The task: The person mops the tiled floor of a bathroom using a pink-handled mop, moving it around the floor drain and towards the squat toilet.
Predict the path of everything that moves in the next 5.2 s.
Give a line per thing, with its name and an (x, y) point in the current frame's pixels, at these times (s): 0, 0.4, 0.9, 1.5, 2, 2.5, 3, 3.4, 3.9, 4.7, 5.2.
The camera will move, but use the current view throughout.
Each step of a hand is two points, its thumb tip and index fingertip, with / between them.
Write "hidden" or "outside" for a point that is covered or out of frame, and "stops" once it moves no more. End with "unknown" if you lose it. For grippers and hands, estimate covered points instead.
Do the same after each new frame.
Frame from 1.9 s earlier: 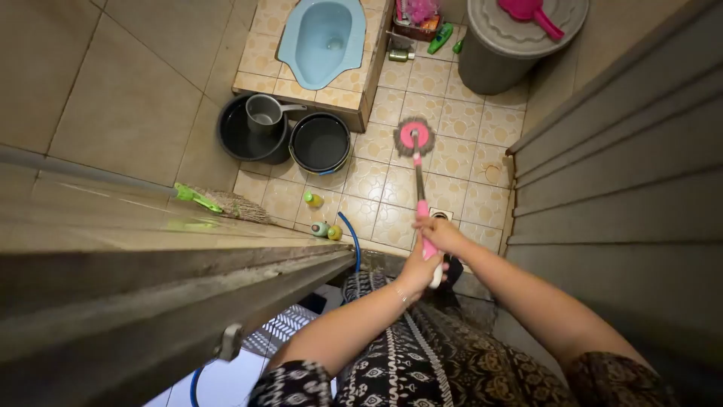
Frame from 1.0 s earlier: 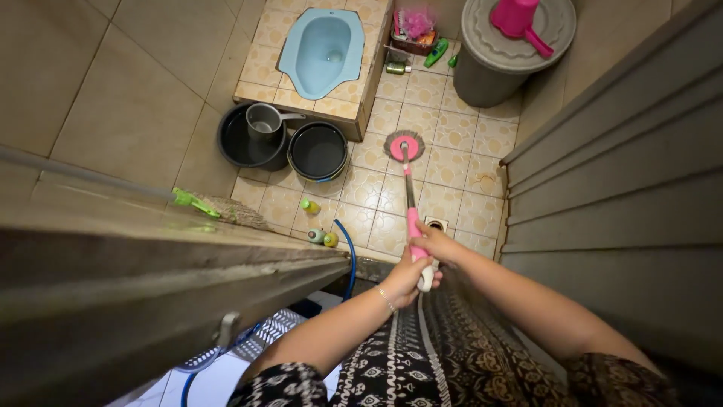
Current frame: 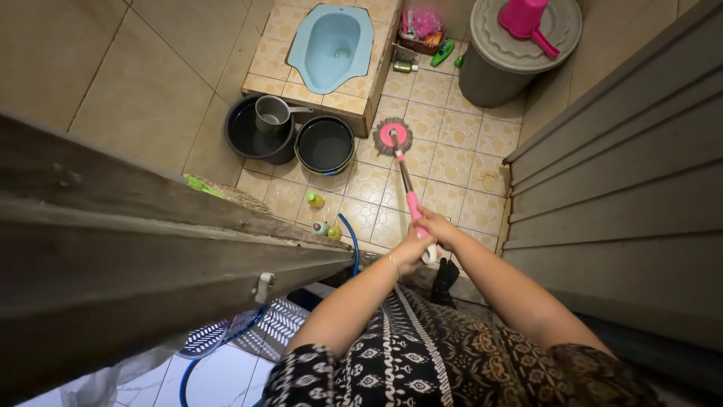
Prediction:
pink-handled spin mop: (406, 176) (403, 197) (437, 260) (488, 162) (491, 213) (508, 243) (530, 166) (535, 157) (519, 238) (493, 148) (479, 188)
left hand: (436, 237)/(427, 222) (427, 265)/(422, 248) (445, 341)/(441, 313) (496, 229)/(483, 211) (493, 294)/(476, 266) (519, 331)/(496, 308) (532, 227)/(512, 212) (534, 227)/(529, 215) (522, 339)/(518, 332) (501, 238)/(488, 205) (488, 290)/(480, 255)
right hand: (414, 221)/(416, 207) (411, 247)/(409, 234) (434, 314)/(428, 300) (481, 208)/(480, 197) (477, 264)/(478, 249) (499, 302)/(499, 283) (516, 212)/(516, 202) (518, 205)/(523, 192) (518, 316)/(527, 298) (484, 202)/(493, 186) (481, 264)/(490, 242)

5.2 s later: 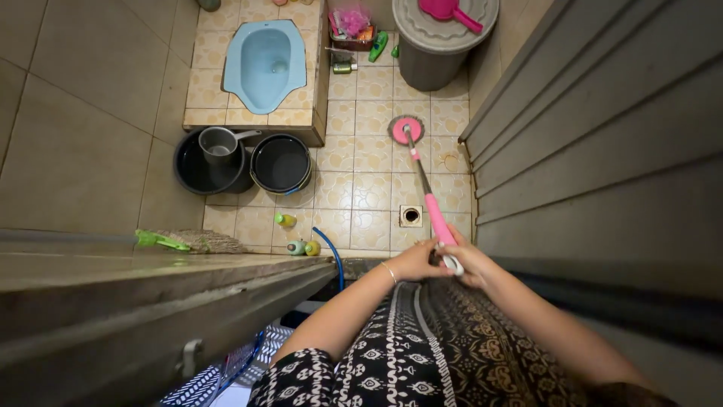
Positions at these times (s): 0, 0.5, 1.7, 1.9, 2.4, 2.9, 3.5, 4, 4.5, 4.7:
pink-handled spin mop: (423, 176) (401, 235) (383, 204) (384, 252) (357, 178) (349, 142) (379, 273) (339, 238) (363, 258) (379, 264)
left hand: (451, 274)/(440, 241) (447, 349)/(443, 323) (417, 297)/(426, 282) (413, 362)/(435, 344) (404, 254)/(405, 233) (389, 199)/(390, 196) (436, 367)/(445, 361) (407, 330)/(405, 314) (418, 377)/(425, 342) (423, 378)/(441, 349)
right hand: (441, 250)/(448, 225) (447, 315)/(449, 289) (430, 271)/(429, 251) (445, 315)/(441, 292) (400, 228)/(404, 213) (382, 184)/(382, 171) (458, 329)/(450, 304) (388, 292)/(387, 270) (425, 323)/(421, 298) (444, 336)/(439, 306)

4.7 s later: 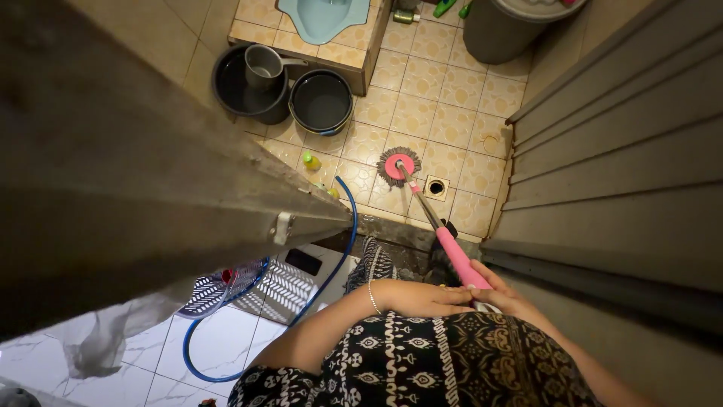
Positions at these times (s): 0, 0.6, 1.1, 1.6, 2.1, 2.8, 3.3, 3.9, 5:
pink-handled spin mop: (428, 210) (417, 106) (424, 116) (440, 197) (454, 96) (471, 122) (482, 196) (500, 97) (528, 175)
left hand: (464, 316)/(476, 299) (452, 172)/(436, 168) (458, 188)/(459, 191) (465, 280)/(475, 284) (480, 170)/(465, 164) (493, 203)/(485, 206) (505, 293)/(507, 286) (502, 163)/(490, 166) (531, 250)/(519, 262)
right hand: (475, 290)/(471, 265) (436, 161)/(435, 147) (446, 181)/(447, 167) (476, 272)/(473, 253) (467, 155)/(467, 144) (484, 193)/(482, 181) (499, 272)/(497, 256) (487, 158)/(491, 147) (516, 250)/(516, 236)

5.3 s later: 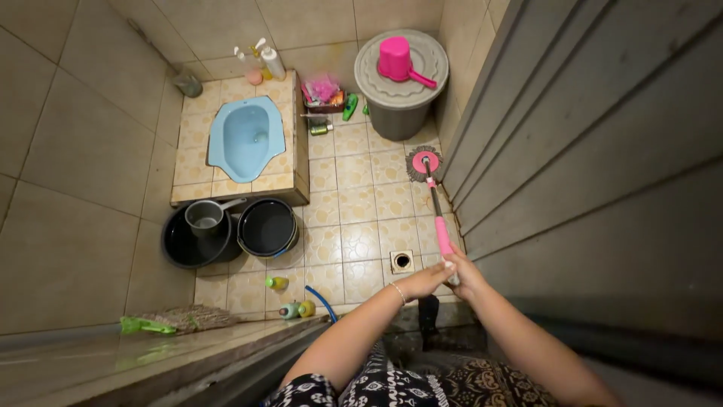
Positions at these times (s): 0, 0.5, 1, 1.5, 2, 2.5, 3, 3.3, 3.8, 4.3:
pink-handled spin mop: (435, 201) (432, 204) (409, 310) (369, 239) (357, 210) (363, 340) (337, 290) (317, 218) (321, 236) (371, 354)
left hand: (453, 269)/(451, 266) (445, 271)/(447, 271) outside/(457, 396) (404, 299)/(411, 290) (389, 271)/(388, 263) outside (391, 384)/(398, 357) (364, 270)/(354, 262) (368, 295)/(375, 290) outside
right hand: (447, 255)/(448, 242) (444, 263)/(448, 244) (460, 389)/(457, 354) (404, 291)/(403, 270) (380, 258)/(382, 239) outside/(422, 375) (390, 347)/(389, 321) (350, 258)/(352, 242) (362, 286)/(361, 263) outside/(439, 377)

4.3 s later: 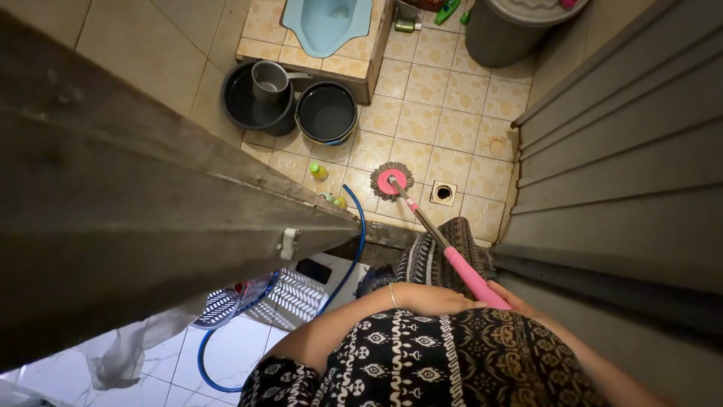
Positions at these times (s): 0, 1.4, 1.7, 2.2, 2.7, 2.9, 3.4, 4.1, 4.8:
pink-handled spin mop: (430, 228) (452, 203) (438, 127) (435, 84) (478, 205) (480, 207) (485, 100) (525, 202) (555, 134)
left hand: (472, 309)/(487, 305) (502, 290)/(506, 292) (473, 189)/(478, 208) (464, 140)/(467, 154) (503, 293)/(506, 296) (510, 292)/(513, 299) (501, 163)/(499, 165) (545, 285)/(541, 295) (556, 202)/(554, 214)
right hand: (481, 304)/(477, 271) (501, 291)/(497, 263) (468, 186)/(463, 173) (458, 140)/(456, 129) (504, 281)/(501, 262) (503, 282)/(500, 264) (486, 156)/(486, 145) (527, 294)/(526, 274) (546, 203)/(547, 190)

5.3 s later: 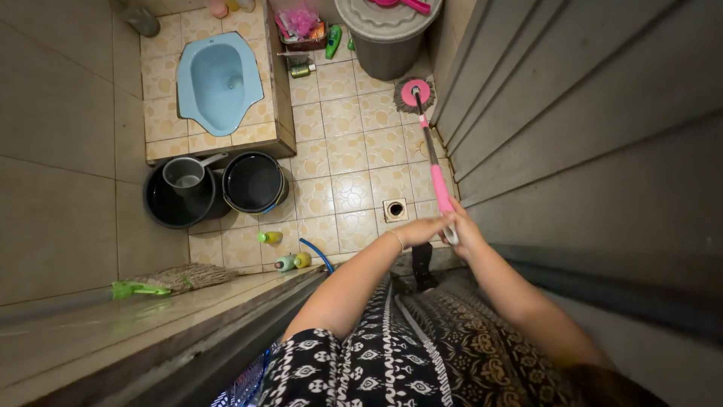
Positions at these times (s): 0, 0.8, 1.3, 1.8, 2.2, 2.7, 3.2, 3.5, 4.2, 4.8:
pink-handled spin mop: (429, 146) (468, 257) (430, 139) (421, 166) (408, 256) (364, 174) (345, 160) (353, 231) (311, 202) (300, 173)
left hand: (450, 217)/(454, 230) (514, 364)/(507, 358) (453, 199)/(461, 214) (441, 243)/(445, 247) (440, 365)/(456, 345) (402, 241)/(415, 246) (378, 221)/(389, 230) (389, 310)/(406, 312) (358, 260)/(379, 257) (343, 222)/(358, 224)
right hand: (445, 212)/(447, 196) (511, 353)/(510, 326) (448, 196)/(447, 181) (442, 234)/(445, 212) (466, 333)/(463, 303) (402, 229)/(402, 211) (376, 218)/(378, 196) (411, 300)/(411, 272) (365, 247)/(363, 228) (343, 215)/(344, 197)

